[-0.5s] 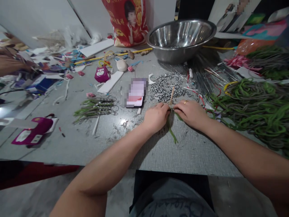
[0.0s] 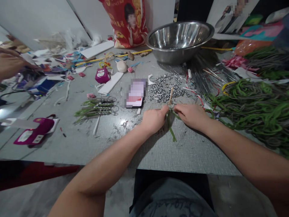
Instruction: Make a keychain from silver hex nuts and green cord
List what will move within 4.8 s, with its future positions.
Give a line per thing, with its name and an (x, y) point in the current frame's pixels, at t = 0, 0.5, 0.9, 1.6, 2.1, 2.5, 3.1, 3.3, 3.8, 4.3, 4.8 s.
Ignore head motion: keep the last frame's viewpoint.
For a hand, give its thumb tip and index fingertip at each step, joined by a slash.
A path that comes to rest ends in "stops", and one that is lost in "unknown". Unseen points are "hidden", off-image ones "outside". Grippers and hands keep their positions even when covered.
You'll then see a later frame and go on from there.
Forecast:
left hand: (163, 114)/(165, 112) (166, 115)/(164, 115) (162, 117)/(162, 118) (161, 115)/(159, 116) (163, 118)/(163, 119) (167, 129)/(158, 124) (163, 111)/(154, 117) (157, 106)/(156, 108) (158, 111)/(165, 108) (160, 112)/(167, 110) (164, 116)/(171, 117)
right hand: (179, 111)/(175, 112) (177, 114)/(177, 117) (180, 116)/(181, 119) (182, 116)/(184, 118) (179, 119)/(181, 122) (177, 127)/(189, 128) (186, 100)/(187, 101) (192, 97)/(186, 94) (185, 101)/(184, 103) (187, 101)/(186, 100) (175, 110)/(175, 110)

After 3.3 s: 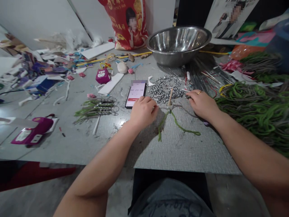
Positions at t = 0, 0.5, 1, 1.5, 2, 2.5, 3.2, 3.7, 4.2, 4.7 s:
left hand: (156, 107)/(155, 108) (158, 112)/(165, 108) (159, 113)/(166, 111) (163, 117)/(170, 117) (163, 116)/(169, 117) (163, 117)/(168, 118) (163, 117)/(168, 117) (161, 113)/(164, 115) (167, 114)/(169, 112) (172, 114)/(170, 117)
right hand: (190, 99)/(184, 95) (183, 102)/(183, 104) (185, 102)/(185, 102) (174, 110)/(174, 110) (176, 109)/(176, 109) (171, 116)/(170, 116) (170, 116)/(170, 117) (187, 112)/(192, 112) (178, 108)/(181, 110) (177, 105)/(181, 107)

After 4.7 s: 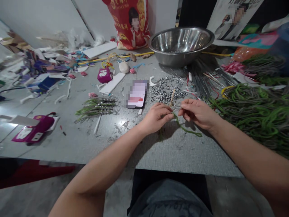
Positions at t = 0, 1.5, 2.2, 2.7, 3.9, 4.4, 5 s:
green and grey cord keychain: (174, 115) (172, 114) (172, 114) (172, 114) (172, 114) (171, 114) (168, 115)
left hand: (174, 115)/(172, 118) (167, 115)/(167, 115) (167, 117)/(168, 116) (167, 117)/(168, 117) (168, 117)/(169, 116) (167, 116)/(168, 117) (159, 114)/(159, 115)
right hand: (180, 106)/(183, 108) (177, 114)/(176, 115) (176, 116)/(175, 118) (176, 115)/(175, 117) (174, 116)/(174, 118) (173, 117)/(171, 115) (172, 117)/(170, 115)

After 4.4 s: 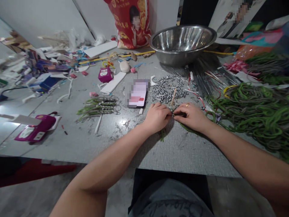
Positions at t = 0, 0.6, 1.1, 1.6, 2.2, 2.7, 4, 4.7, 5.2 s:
green and grey cord keychain: (173, 114) (169, 115) (168, 115) (168, 114) (166, 114) (167, 113) (173, 112) stops
left hand: (168, 115)/(169, 117) (160, 114)/(160, 115) (150, 118)/(148, 119) (149, 119)/(145, 122) (153, 118)/(151, 120) (151, 107)/(151, 110) (169, 113)/(173, 105) (171, 113)/(172, 114) (166, 115)/(167, 117)
right hand: (174, 117)/(172, 115) (173, 117)/(171, 115) (173, 117)/(172, 115) (172, 119)/(170, 112) (167, 139)/(159, 119) (168, 138)/(160, 124) (174, 113)/(173, 117) (175, 114)/(173, 116) (174, 117)/(173, 114)

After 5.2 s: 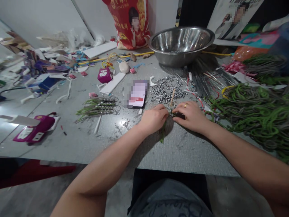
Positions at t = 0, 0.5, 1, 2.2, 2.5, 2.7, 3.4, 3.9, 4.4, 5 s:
green and grey cord keychain: (171, 113) (172, 113) (172, 113) (174, 114) (172, 114) (172, 114) (172, 114) (172, 114) (174, 116) (175, 117)
left hand: (165, 115)/(166, 117) (167, 116)/(168, 117) (169, 115)/(169, 118) (170, 119)/(171, 115) (159, 119)/(163, 116) (160, 119)/(162, 118) (154, 116)/(155, 119) (155, 115)/(155, 115) (164, 118)/(173, 113) (172, 119)/(171, 115)
right hand: (173, 117)/(172, 114) (174, 115)/(174, 117) (173, 116)/(173, 117) (181, 112)/(181, 114) (181, 113)/(178, 111) (179, 114)/(176, 114) (189, 108)/(190, 111) (193, 106)/(195, 109) (184, 122)/(177, 124) (185, 129)/(180, 133)

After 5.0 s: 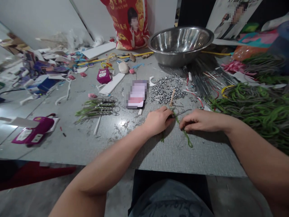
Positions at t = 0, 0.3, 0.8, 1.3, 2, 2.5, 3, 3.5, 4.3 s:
left hand: (172, 119)/(171, 116) (173, 120)/(171, 116) (171, 120)/(171, 118) (171, 120)/(172, 118) (170, 117)/(171, 117) (170, 118)/(171, 116) (175, 121)/(170, 115) (178, 126)/(172, 115) (177, 125)/(175, 113)
right hand: (185, 130)/(180, 133) (187, 139)/(177, 145) (177, 114)/(177, 117) (176, 115)/(171, 117) (174, 115)/(174, 117) (172, 126)/(172, 105) (174, 124)/(173, 103) (186, 111)/(176, 109) (185, 108)/(177, 105)

